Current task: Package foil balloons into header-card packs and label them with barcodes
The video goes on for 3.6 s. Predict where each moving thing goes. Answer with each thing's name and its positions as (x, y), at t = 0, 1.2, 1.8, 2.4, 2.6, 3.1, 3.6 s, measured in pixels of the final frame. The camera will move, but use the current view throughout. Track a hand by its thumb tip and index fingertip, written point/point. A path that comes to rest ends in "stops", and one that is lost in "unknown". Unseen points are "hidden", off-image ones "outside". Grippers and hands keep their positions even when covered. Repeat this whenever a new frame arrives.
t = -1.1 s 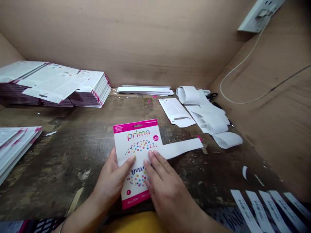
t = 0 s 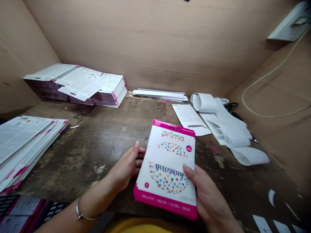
stack of pink and white balloon packs: (169, 167) (161, 170) (160, 169) stops
white paper band strip: (170, 159) (159, 163) (154, 158) (154, 161) (153, 160) (151, 160) (150, 160)
left hand: (143, 145)/(152, 153) (147, 162)/(148, 166) (148, 160)/(149, 160) (147, 164)/(148, 162) (148, 164)/(149, 164) (146, 159)/(146, 159) (144, 160)/(143, 161)
right hand: (182, 164)/(174, 156) (174, 175)/(171, 162) (158, 183)/(153, 160) (162, 188)/(157, 167) (157, 186)/(152, 164) stops

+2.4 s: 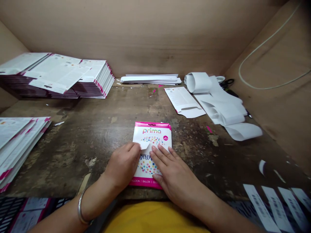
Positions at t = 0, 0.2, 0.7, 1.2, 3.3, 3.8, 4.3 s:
white paper band strip: (146, 148) (145, 147) (143, 147) (142, 147) hidden (155, 150) (152, 150)
white barcode label: (260, 207) (260, 207) (260, 207) (260, 207) (269, 209) (282, 202) (148, 147)
left hand: (139, 151)/(141, 150) (140, 152)/(141, 151) (136, 147)/(137, 147) (135, 148)/(134, 149) unknown
right hand: (155, 172)/(149, 153) (150, 171)/(144, 151) (151, 171)/(145, 152) (151, 171)/(145, 152) (273, 207)/(273, 221) (277, 196)/(281, 202) (154, 145)/(157, 150)

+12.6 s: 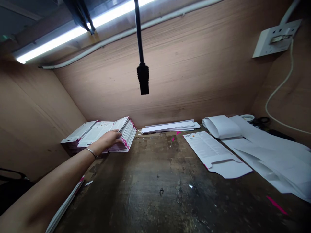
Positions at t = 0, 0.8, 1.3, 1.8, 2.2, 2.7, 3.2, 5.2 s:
stack of pink and white balloon packs: (118, 126) (121, 112) outside outside outside outside outside (173, 208)
left hand: (122, 140)/(122, 135) (115, 122)/(118, 116) outside unknown

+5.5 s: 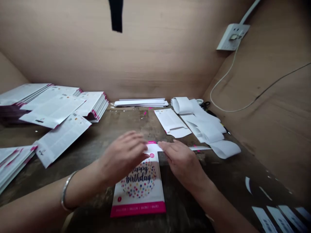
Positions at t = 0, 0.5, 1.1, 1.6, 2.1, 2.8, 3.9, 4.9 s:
white paper band strip: (168, 148) (149, 184) (161, 180) (177, 185) (159, 179) (191, 191) (184, 185) (175, 176)
left hand: (144, 152)/(145, 146) (132, 210)/(133, 206) (133, 179)/(134, 163) (129, 180)/(125, 162) (134, 171)/(134, 175) (129, 166)/(124, 151) (131, 175)/(124, 157) (129, 198)/(133, 180)
right hand: (168, 150)/(158, 144) (176, 173)/(162, 165) (149, 180)/(147, 177) (153, 165)/(153, 173) (148, 174)/(148, 172) (155, 162)/(157, 172) (153, 160)/(154, 167) (138, 165)/(142, 170)

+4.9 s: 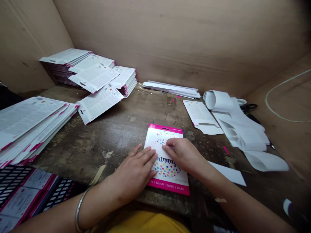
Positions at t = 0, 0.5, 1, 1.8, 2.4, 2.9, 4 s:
stack of pink and white balloon packs: (165, 159) (163, 156) (166, 155) (165, 168) (161, 166) (166, 170) (184, 165)
white paper band strip: (207, 167) (201, 165) (208, 165) (194, 161) (185, 156) (187, 160) (184, 159)
left hand: (155, 171)/(158, 156) (152, 161)/(156, 152) (170, 149)/(164, 143) (163, 159)/(152, 145) (162, 160)/(148, 142) (167, 167)/(154, 145) unknown
right hand: (164, 146)/(167, 152) (170, 165)/(164, 155) (171, 167)/(165, 155) (217, 173)/(211, 158) (189, 191)/(190, 167) (179, 182)/(187, 159) (201, 166)/(188, 153)

